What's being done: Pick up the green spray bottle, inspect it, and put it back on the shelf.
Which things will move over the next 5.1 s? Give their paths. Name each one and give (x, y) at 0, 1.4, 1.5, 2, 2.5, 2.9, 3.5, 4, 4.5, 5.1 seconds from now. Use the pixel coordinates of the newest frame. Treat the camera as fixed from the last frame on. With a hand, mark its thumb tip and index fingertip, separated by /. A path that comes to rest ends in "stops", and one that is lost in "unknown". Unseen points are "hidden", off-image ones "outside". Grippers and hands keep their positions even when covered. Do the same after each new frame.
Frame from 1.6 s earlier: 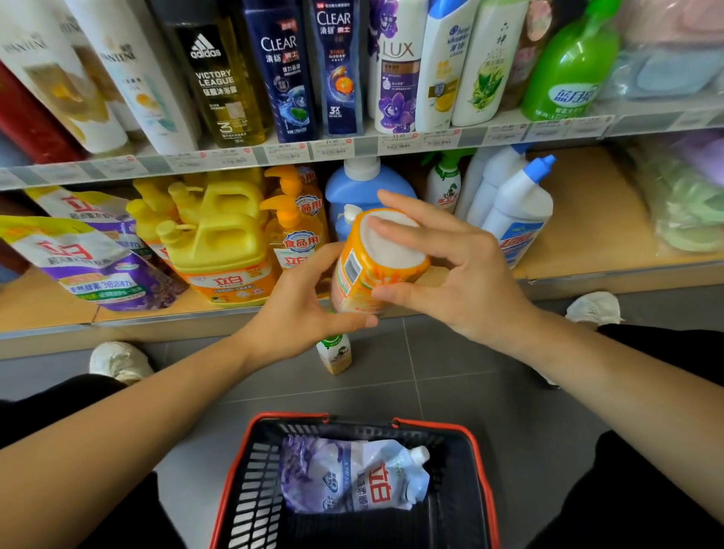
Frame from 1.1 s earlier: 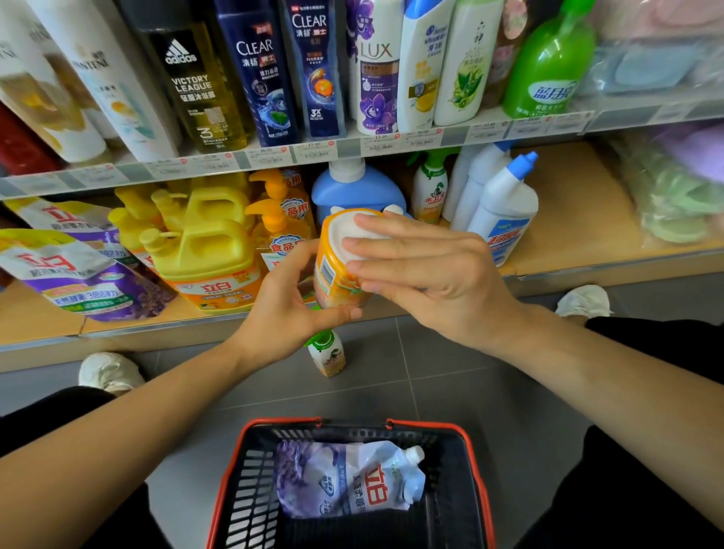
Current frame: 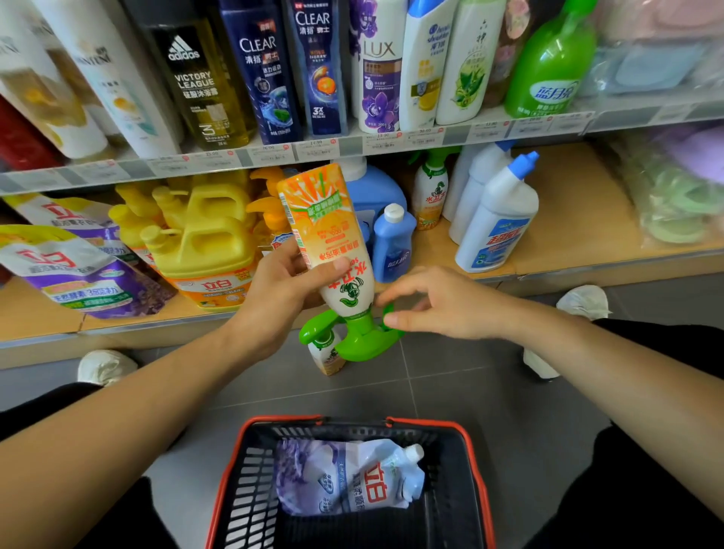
orange and white spray bottle with green trigger: (338, 258) (370, 254) (376, 252) (347, 256) (323, 256) (384, 307) (408, 348) (417, 348) stops
orange and white spray bottle with green trigger: (430, 190) (430, 190) (430, 190) (430, 190) (430, 190) (430, 190) (430, 190) (430, 190) (423, 186) (446, 221)
left hand: (346, 262)/(341, 243) (339, 264)/(343, 223) (341, 271)/(336, 216) (346, 258)/(319, 217) (299, 253)/(308, 257) (326, 295)/(326, 289) (408, 231)/(403, 199) (402, 234)/(400, 204) (400, 231)/(398, 203) (398, 240)/(402, 204)
right hand: (386, 321)/(372, 304) (391, 232)/(359, 243) (399, 227)/(363, 241) (372, 277)/(366, 230) (377, 297)/(374, 266) (405, 283)/(410, 268) (422, 334)/(400, 329) (425, 211)/(441, 189) (406, 188)/(423, 178) (426, 223)/(443, 224)

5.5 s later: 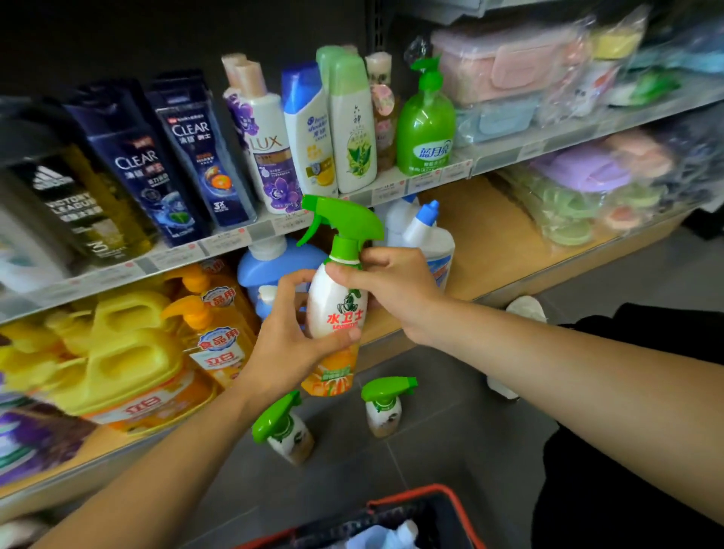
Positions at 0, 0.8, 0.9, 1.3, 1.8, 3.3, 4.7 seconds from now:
orange and white spray bottle with green trigger: (336, 303) (294, 387) (297, 393) (293, 401) (288, 403) (286, 418) (305, 377)
left hand: (362, 334)/(323, 278) (312, 390)/(299, 348) (280, 350)/(270, 321) (252, 343)/(257, 332) (261, 345)/(256, 333) (219, 347)/(230, 320) (328, 396)/(323, 356)
right hand: (331, 270)/(338, 270) (291, 307)/(287, 283) (290, 329)/(286, 298) (289, 357)/(276, 317) (290, 360)/(276, 320) (291, 336)/(279, 304) (299, 309)/(300, 311)

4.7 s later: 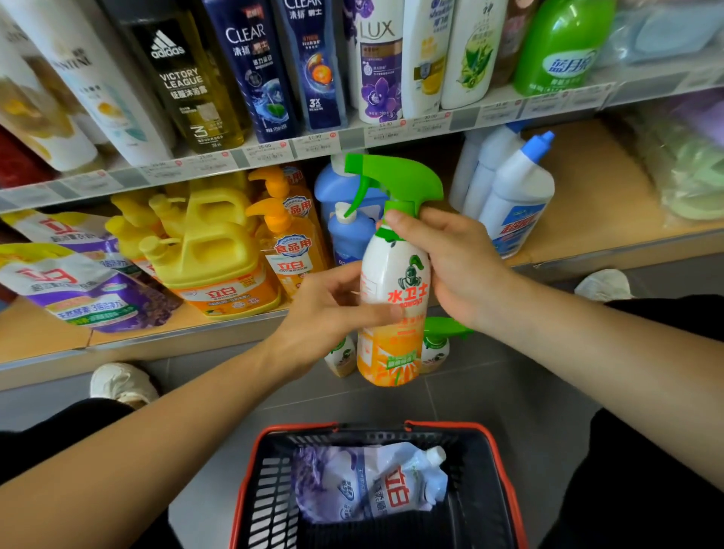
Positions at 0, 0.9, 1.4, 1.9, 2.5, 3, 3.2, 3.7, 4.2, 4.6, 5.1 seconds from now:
orange and white spray bottle with green trigger: (394, 283) (385, 273) (335, 225) (321, 216) (306, 227) (304, 230) (311, 233) (352, 283) (352, 299) (348, 286) (341, 276)
left hand: (398, 314)/(397, 276) (386, 281)/(386, 267) (338, 248)/(341, 225) (309, 251)/(312, 214) (311, 242)/(302, 223) (295, 236)/(286, 220) (301, 245)/(300, 237) (345, 335)/(337, 245) (363, 344)/(346, 262) (356, 324)/(337, 248) (354, 308)/(330, 242)
right hand: (385, 222)/(385, 225) (384, 222)/(373, 209) (369, 308)/(381, 243) (382, 260)/(391, 224) (372, 279)/(375, 224) (369, 275)/(368, 236) (375, 276)/(385, 217) (364, 309)/(351, 228) (355, 282)/(346, 258) (379, 262)/(353, 233) (389, 285)/(381, 273)

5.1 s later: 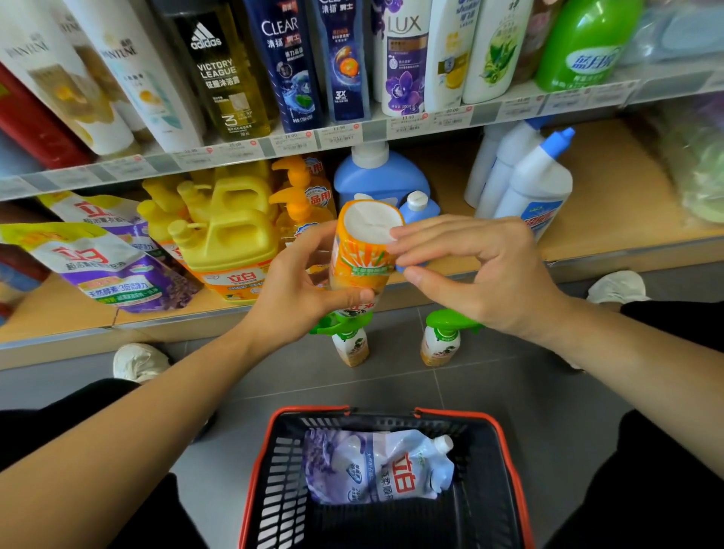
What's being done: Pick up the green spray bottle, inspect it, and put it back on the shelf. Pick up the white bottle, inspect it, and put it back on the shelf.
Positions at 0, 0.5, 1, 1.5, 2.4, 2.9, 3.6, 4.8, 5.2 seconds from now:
orange and white spray bottle with green trigger: (362, 260) (389, 282) (384, 285) (416, 302) (412, 351) stops
white angled-neck bottle with blue cap: (534, 192) (534, 192) (534, 192) (534, 192) (534, 192) (530, 205) (445, 236) (378, 269) (385, 278)
left hand: (372, 291)/(351, 229) (400, 273)/(381, 245) (366, 264)/(371, 271) (375, 282)/(376, 276) (369, 256)/(373, 222) (375, 258)/(375, 217) (444, 278)/(416, 226) (377, 306)/(364, 262) (379, 310)/(376, 273)
right hand: (409, 268)/(401, 257) (444, 303)/(440, 273) (442, 331)/(439, 310) (442, 289)/(429, 259) (488, 220)/(502, 208) (522, 153)/(542, 145) (469, 126)/(468, 146) (432, 186)/(412, 187) (420, 200)/(413, 169)

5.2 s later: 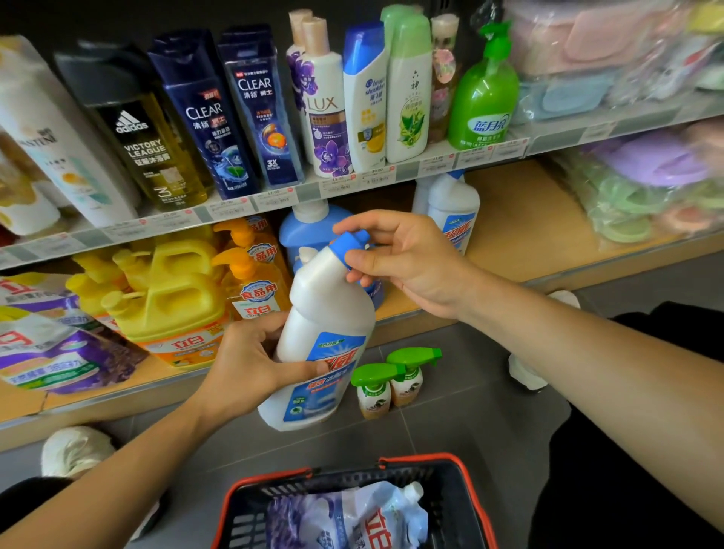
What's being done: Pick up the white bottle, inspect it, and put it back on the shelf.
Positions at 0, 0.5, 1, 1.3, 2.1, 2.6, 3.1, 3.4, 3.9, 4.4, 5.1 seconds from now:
white angled-neck bottle with blue cap: (321, 337) (325, 316) (318, 297) (313, 288) (337, 346) (348, 345) (325, 343) (332, 343) (365, 364) (352, 363) (356, 347)
left hand: (324, 366)/(320, 328) (326, 344)/(322, 307) (302, 317)/(291, 294) (293, 315)/(259, 310) (312, 371)/(300, 320) (341, 400)/(317, 313) (313, 361)/(296, 294) (312, 349)/(303, 288) (337, 359)/(359, 318) (323, 351)/(314, 338) (297, 341)/(290, 288)
right hand: (349, 259)/(339, 231) (345, 272)/(339, 259) (335, 347)/(346, 285) (341, 338)/(354, 263) (361, 344)/(346, 337) (392, 300)/(366, 318) (380, 320)/(375, 330) (358, 364)/(349, 277) (348, 377)/(344, 307) (349, 375)/(339, 304) (359, 336)/(355, 267)

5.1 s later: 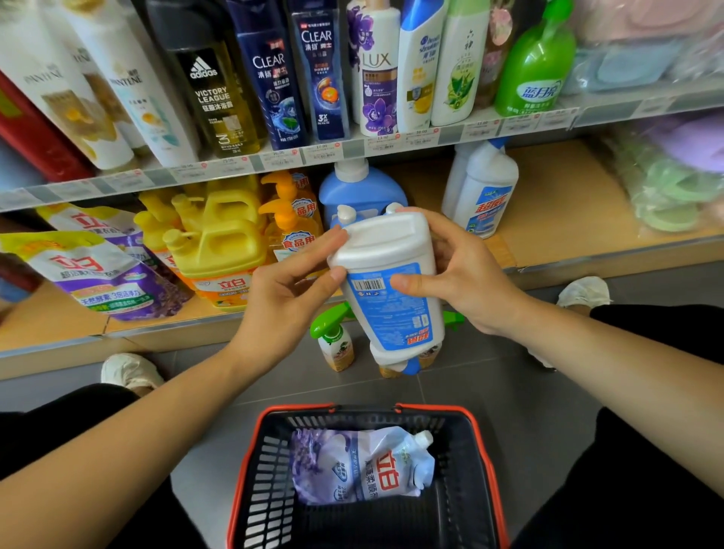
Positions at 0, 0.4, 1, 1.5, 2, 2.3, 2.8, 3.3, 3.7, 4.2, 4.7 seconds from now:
white angled-neck bottle with blue cap: (389, 290) (407, 285) (428, 260) (462, 271) (466, 308) (466, 311) (470, 320) stops
white angled-neck bottle with blue cap: (485, 190) (485, 190) (485, 190) (485, 190) (485, 190) (491, 187) (490, 198) (451, 205) (373, 234) (336, 269) (330, 274)
left hand: (339, 275)/(336, 228) (371, 320)/(372, 296) (377, 328)/(374, 301) (433, 245)/(425, 223) (479, 289)/(470, 270) (483, 293)/(473, 278) (473, 296)/(474, 283) (417, 220)/(405, 178) (384, 272)/(376, 237) (340, 306)/(324, 258) (338, 310)/(327, 276)
right hand: (395, 274)/(396, 215) (422, 252)/(427, 203) (478, 238)/(483, 197) (502, 311)/(498, 282) (502, 228)/(512, 206) (483, 201)/(509, 159) (484, 222)/(497, 186) (453, 231)/(447, 191) (397, 250)/(383, 214) (374, 237)/(366, 221) (366, 229)/(356, 208)

